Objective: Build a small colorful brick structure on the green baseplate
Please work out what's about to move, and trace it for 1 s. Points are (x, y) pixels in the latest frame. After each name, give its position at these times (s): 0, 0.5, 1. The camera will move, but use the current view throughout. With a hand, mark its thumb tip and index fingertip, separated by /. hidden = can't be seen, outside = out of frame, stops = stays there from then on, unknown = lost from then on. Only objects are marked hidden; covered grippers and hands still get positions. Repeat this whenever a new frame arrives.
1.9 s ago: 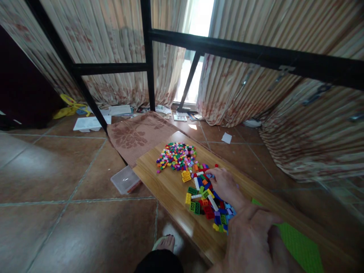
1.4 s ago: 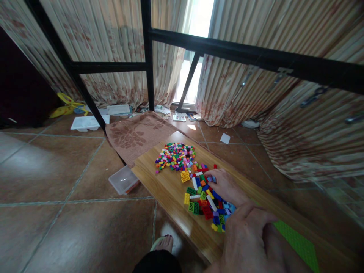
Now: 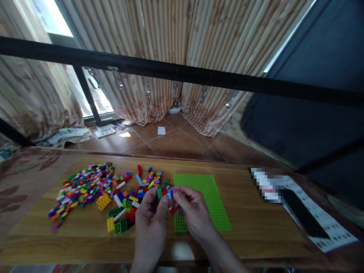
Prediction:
small green brick: (160, 193) (179, 192) (175, 194)
small light blue brick: (169, 195) (187, 195) hidden
left hand: (171, 195)/(170, 193) (187, 196)/(183, 192) (182, 198)/(180, 195)
right hand: (173, 192)/(171, 194) (189, 190)/(184, 194) (187, 192)/(184, 199)

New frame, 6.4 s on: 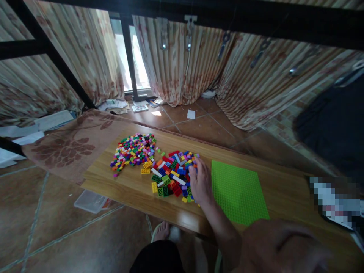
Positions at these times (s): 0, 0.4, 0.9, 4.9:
yellow rectangular brick: (146, 171) (146, 171) (146, 171) (189, 177)
right hand: (192, 167)/(193, 157) (209, 183)/(211, 170) (205, 227)/(212, 192) (191, 179)/(190, 172)

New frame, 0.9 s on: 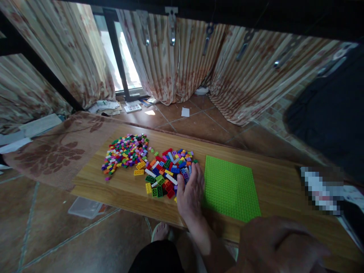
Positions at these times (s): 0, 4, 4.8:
yellow rectangular brick: (139, 172) (183, 175) (224, 182)
right hand: (199, 224)/(205, 189) (185, 177)/(184, 171) (225, 176)/(221, 177)

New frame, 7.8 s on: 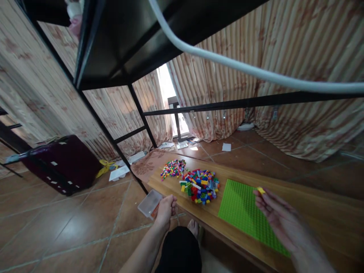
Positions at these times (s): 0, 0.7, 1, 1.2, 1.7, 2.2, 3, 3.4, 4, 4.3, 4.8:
yellow rectangular brick: (261, 190) (252, 195) (246, 198) (234, 195) (242, 193) (235, 198) (222, 197) stops
yellow rectangular brick: (183, 188) (183, 185) (181, 186) (200, 189) (231, 191) (225, 194) (182, 186) stops
left hand: (174, 194)/(176, 201) (182, 189)/(183, 187) (180, 190)/(181, 189) (198, 193)/(199, 189) (230, 193)/(234, 193) (224, 197)/(226, 196) (177, 188)/(182, 185) (176, 188)/(182, 179) (179, 184)/(182, 176) stops
right hand: (262, 195)/(260, 190) (249, 196)/(252, 192) (244, 198)/(245, 196) (233, 198)/(233, 194) (241, 196)/(239, 190) (235, 200)/(233, 195) (222, 198)/(222, 197) stops

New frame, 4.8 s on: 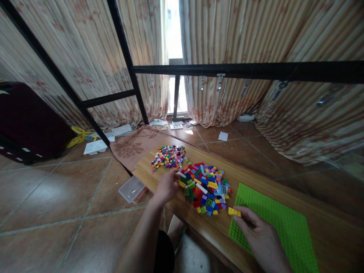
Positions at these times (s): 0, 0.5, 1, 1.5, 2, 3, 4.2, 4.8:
yellow rectangular brick: (234, 212) (234, 212) (234, 213) (234, 212) (234, 213) (238, 211) (269, 218) (279, 220)
yellow rectangular brick: (182, 184) (182, 184) (181, 185) (181, 185) (182, 184) (182, 183) (242, 209) (266, 213)
left hand: (174, 182)/(180, 172) (176, 187)/(185, 174) (177, 188)/(185, 181) (180, 188)/(183, 182) (181, 187)/(182, 183) (178, 186)/(183, 179) (237, 212)/(244, 212) (256, 211)/(265, 215)
right hand: (235, 215)/(232, 211) (234, 215)/(232, 211) (234, 215)/(232, 211) (234, 215)/(231, 211) (234, 215)/(232, 211) (240, 215)/(234, 207) (275, 222)/(266, 215) (287, 227)/(277, 216)

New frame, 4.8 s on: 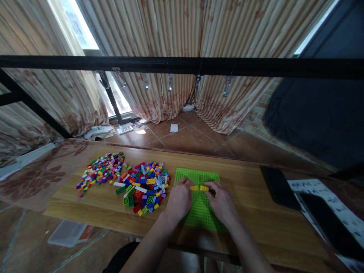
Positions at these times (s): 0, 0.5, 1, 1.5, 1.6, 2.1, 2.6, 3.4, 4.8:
right hand: (208, 191)/(203, 186) (206, 189)/(201, 187) (205, 189)/(200, 186) (205, 187)/(199, 186) stops

